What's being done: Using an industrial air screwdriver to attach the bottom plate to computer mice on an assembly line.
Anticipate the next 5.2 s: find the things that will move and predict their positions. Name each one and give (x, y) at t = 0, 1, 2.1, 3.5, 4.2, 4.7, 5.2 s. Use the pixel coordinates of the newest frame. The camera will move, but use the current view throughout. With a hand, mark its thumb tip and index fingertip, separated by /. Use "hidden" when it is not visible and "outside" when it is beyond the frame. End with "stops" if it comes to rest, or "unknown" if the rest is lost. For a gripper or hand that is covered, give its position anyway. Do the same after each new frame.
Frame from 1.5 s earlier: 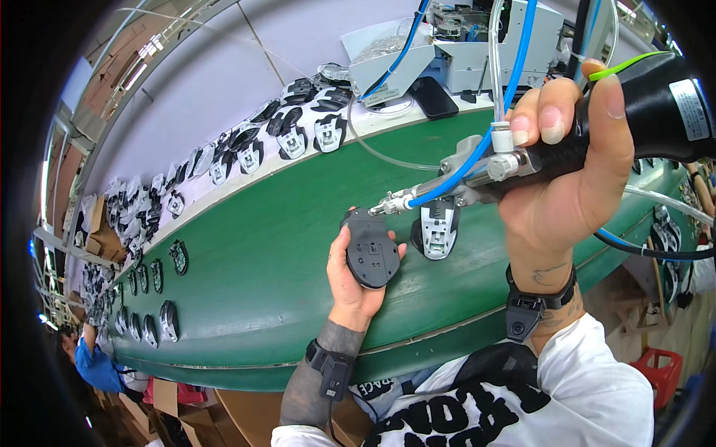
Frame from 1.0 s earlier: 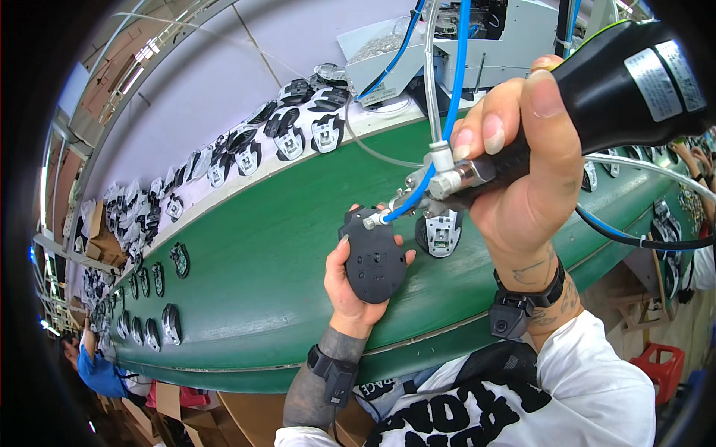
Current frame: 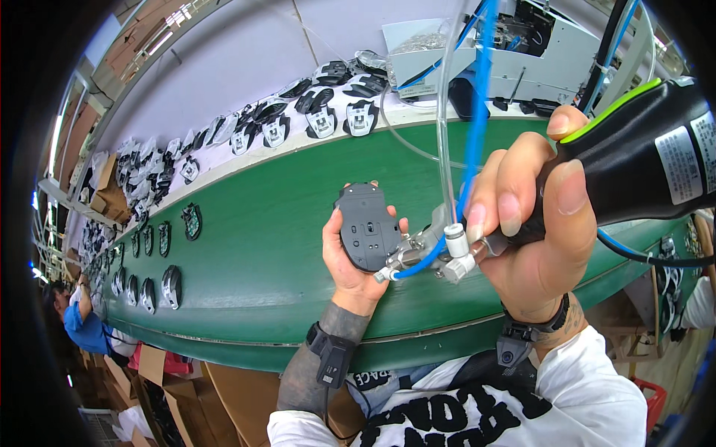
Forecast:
black and green air screwdriver: (576, 190) (557, 192) (539, 164) (592, 135) (606, 154) (608, 152) (601, 153)
black and white computer mouse: (367, 227) (353, 215) (463, 221) stops
black and white computer mouse: (171, 287) (171, 287) (176, 227) (366, 224) (416, 240) (417, 248) (404, 240)
left hand: (335, 210)/(354, 187) (379, 211)/(364, 187) (195, 222)/(175, 218) (375, 236)/(360, 203) (388, 234)/(415, 206) (397, 235)/(410, 197) (371, 221)/(401, 203)
right hand: (578, 164)/(536, 112) (601, 191)/(531, 99) (602, 145)/(542, 98) (626, 116)/(575, 80) (661, 158)/(591, 90) (668, 166)/(595, 93) (660, 159)/(591, 92)

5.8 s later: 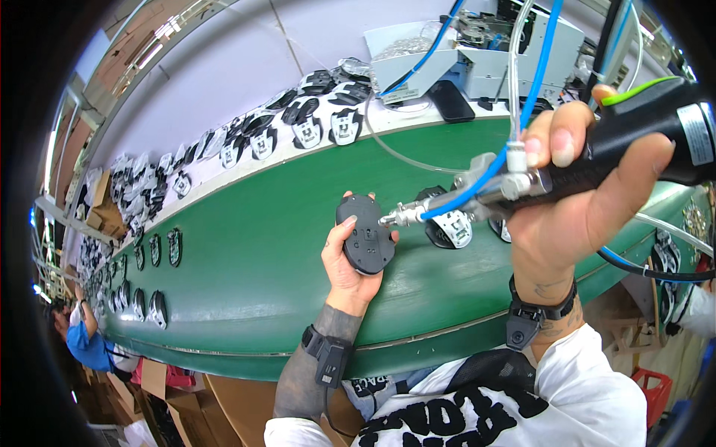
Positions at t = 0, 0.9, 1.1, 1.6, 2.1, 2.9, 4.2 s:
black and green air screwdriver: (587, 156) (577, 181) (564, 175) (557, 187) (573, 143) (561, 137) (558, 128)
black and white computer mouse: (365, 234) (358, 231) (364, 232) (373, 231) (350, 216) (418, 225) (418, 225)
black and white computer mouse: (158, 310) (158, 310) (158, 310) (158, 310) (158, 310) (158, 310) (246, 223)
left hand: (350, 221)/(354, 192) (336, 218)/(343, 197) (345, 222)/(352, 195) (351, 224)/(357, 197) (318, 206)/(348, 192) (299, 250)/(256, 220) (262, 212)/(257, 202)
right hand: (666, 152)/(572, 84) (684, 191)/(582, 84) (657, 200)/(534, 77) (660, 216)/(528, 97) (643, 124)/(540, 68) (625, 88)/(565, 106) (573, 115)/(536, 80)

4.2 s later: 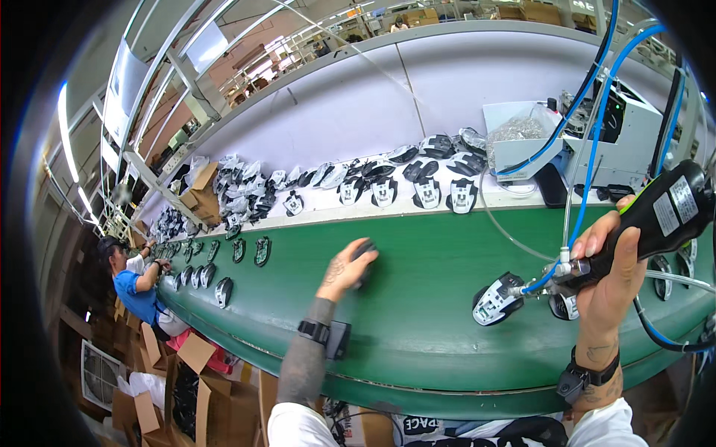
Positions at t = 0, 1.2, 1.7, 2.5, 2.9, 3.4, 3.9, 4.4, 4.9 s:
black and green air screwdriver: (626, 240) (641, 258) (641, 252) (625, 267) (614, 275) (632, 282) (611, 286) (640, 250) (608, 255)
black and white computer mouse: (362, 259) (486, 314) (475, 308) (454, 291) (455, 291) (455, 290) (467, 294) (479, 272) (500, 290)
left hand: (373, 252)/(368, 242) (484, 303)/(493, 275) (468, 295)/(481, 268) (448, 278)/(456, 256) (443, 281)/(453, 255) (448, 274)/(457, 266) (459, 284)/(470, 266) (484, 290)/(472, 261) (263, 279)/(243, 271)
right hand: (636, 234)/(619, 199) (690, 269)/(644, 212) (685, 254)/(642, 206) (679, 271)/(624, 213) (662, 292)/(602, 220) (693, 288)/(640, 214) (664, 309)/(604, 226) (669, 236)/(627, 200) (655, 262)/(611, 207)

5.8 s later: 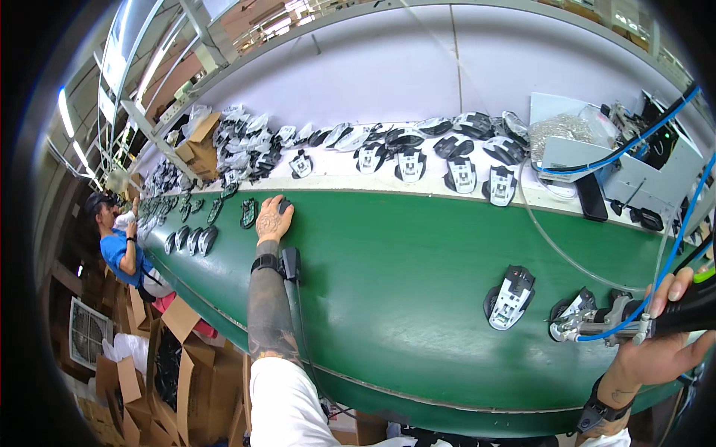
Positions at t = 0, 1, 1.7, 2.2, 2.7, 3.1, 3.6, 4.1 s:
black and green air screwdriver: (680, 313) (694, 280) (702, 310) (701, 315) (704, 316) (693, 313) (698, 313) (684, 336)
black and white computer mouse: (282, 207) (484, 305) (554, 345) (553, 352) (541, 334) (550, 345) (556, 346) (532, 328)
left hand: (290, 210)/(279, 196) (485, 277)/(484, 261) (519, 310)/(533, 288) (522, 316)/(533, 289) (511, 303)/(517, 283) (508, 309)/(524, 284) (520, 315)/(528, 281) (485, 288)/(497, 260)

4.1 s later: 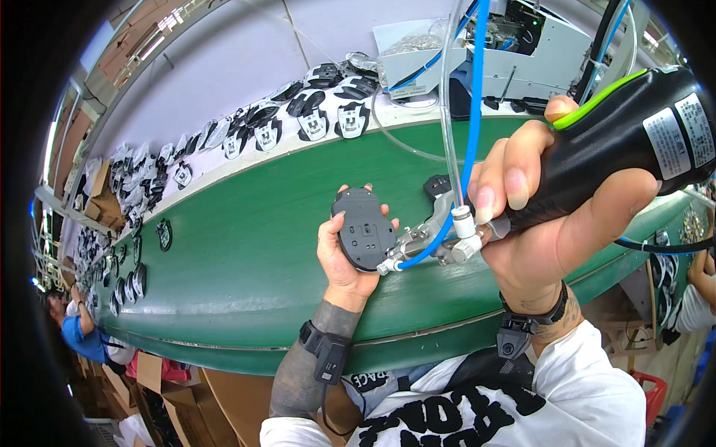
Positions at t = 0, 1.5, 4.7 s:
black and green air screwdriver: (571, 168) (579, 187) (504, 187)
black and white computer mouse: (364, 229) (377, 233) (442, 226)
black and white computer mouse: (139, 280) (139, 280) (182, 224)
left hand: (338, 215)/(349, 186) (356, 217)/(367, 195) (189, 220)/(173, 218)
right hand: (663, 189)/(533, 94) (673, 228)/(545, 100) (653, 161)/(546, 97)

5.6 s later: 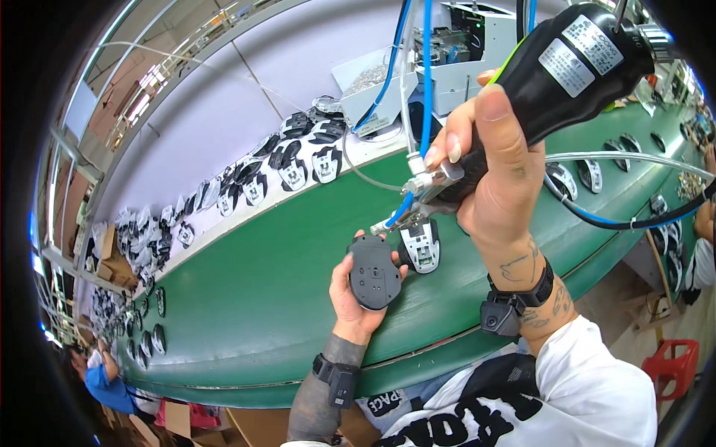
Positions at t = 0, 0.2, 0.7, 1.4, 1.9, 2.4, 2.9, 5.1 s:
black and green air screwdriver: (503, 123) (495, 128) (491, 142) (491, 147) (488, 168) (450, 193) (468, 189) hidden
black and white computer mouse: (374, 272) (371, 278) (372, 274) (383, 284) (350, 265) (348, 267) (362, 265) (471, 237)
black and white computer mouse: (159, 339) (159, 339) (159, 339) (159, 339) (159, 339) (159, 339) (159, 339) (159, 285)
left hand: (350, 256)/(369, 235) (347, 264)/(373, 241) (347, 257)/(369, 241) (359, 265)/(390, 242) (325, 256)/(334, 233) (313, 262)/(322, 233) (333, 260)/(342, 237) (173, 290)/(158, 288)
right hand: (507, 100)/(477, 79) (481, 107)/(462, 90) (516, 110)/(470, 83) (505, 127)/(458, 93) (515, 138)/(446, 101) (465, 195)/(409, 144) (537, 178)/(433, 125) unknown

